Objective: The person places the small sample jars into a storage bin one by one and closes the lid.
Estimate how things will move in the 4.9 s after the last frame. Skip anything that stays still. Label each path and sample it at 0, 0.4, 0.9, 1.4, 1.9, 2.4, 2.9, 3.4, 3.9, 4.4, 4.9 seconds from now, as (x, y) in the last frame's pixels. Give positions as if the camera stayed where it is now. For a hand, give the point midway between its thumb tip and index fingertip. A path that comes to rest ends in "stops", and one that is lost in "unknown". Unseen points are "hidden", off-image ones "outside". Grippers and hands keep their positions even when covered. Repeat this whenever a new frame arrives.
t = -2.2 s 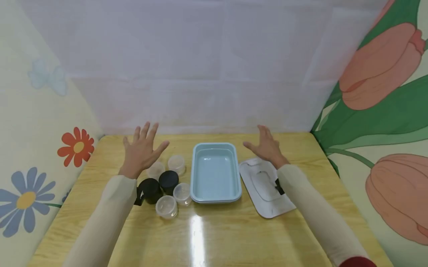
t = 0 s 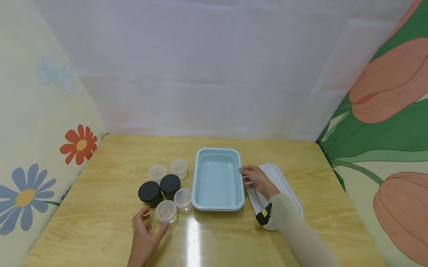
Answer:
small clear plastic jar: (167, 212) (167, 212) (167, 212) (167, 212) (167, 212) (165, 212) (162, 207) (169, 197) (187, 178) (207, 161) (220, 152)
left hand: (151, 215) (156, 215) (157, 214) (159, 213) (159, 213) (157, 212) (154, 207) (163, 196) (179, 179) (199, 160) (213, 152)

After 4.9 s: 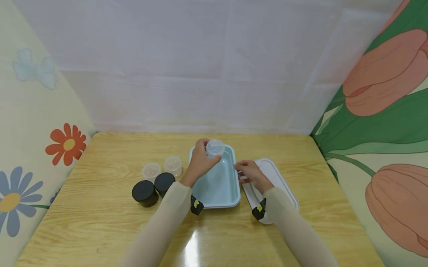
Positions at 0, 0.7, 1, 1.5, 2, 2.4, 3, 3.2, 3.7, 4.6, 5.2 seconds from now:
small clear plastic jar: (215, 149) (220, 150) (222, 153) (222, 157) (222, 158) (222, 159) (223, 165) stops
left hand: (208, 149) (214, 151) (214, 154) (214, 158) (213, 159) (213, 159) (213, 158) (211, 155) (203, 152) (181, 166) (170, 185)

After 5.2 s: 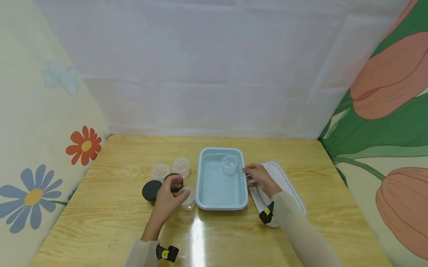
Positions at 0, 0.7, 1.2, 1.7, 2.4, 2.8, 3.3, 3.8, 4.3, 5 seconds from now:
small clear plastic jar: (188, 198) (187, 198) (187, 197) (187, 196) (186, 191) (187, 183) (191, 172) (208, 159) (215, 154) (215, 155)
left hand: (178, 184) (178, 197) (179, 198) (181, 196) (180, 191) (180, 182) (185, 171) (201, 158) (208, 152) (208, 154)

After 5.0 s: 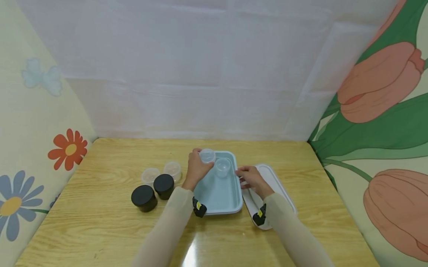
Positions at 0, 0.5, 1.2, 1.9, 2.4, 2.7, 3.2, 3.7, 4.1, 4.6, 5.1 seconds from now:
small clear plastic jar: (207, 158) (208, 160) (208, 162) (207, 162) (206, 164) (206, 165) (206, 166) stops
left hand: (200, 157) (200, 158) (199, 161) (197, 161) (196, 163) (196, 164) (197, 165) (196, 161) (194, 157) (187, 157) (174, 160)

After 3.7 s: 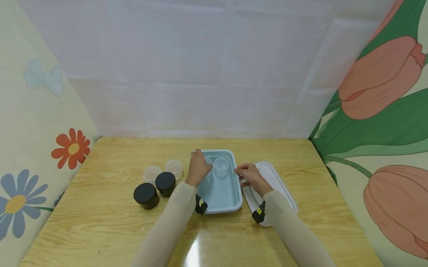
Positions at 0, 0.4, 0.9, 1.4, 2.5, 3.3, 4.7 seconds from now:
black lidded jar: (146, 196) (146, 196) (146, 196) (146, 196) (146, 196) (146, 195) (147, 173)
left hand: (197, 159) (195, 155) (188, 156) (175, 158) (136, 183) (137, 191) (141, 170)

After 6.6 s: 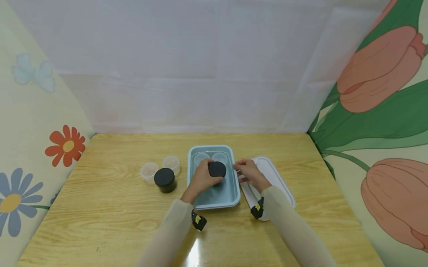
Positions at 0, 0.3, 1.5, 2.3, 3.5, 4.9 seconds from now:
black lidded jar: (165, 180) (165, 180) (165, 180) (165, 180) (166, 180) (188, 161)
left hand: (211, 169) (213, 172) (186, 162) (154, 171) (159, 178) (183, 160)

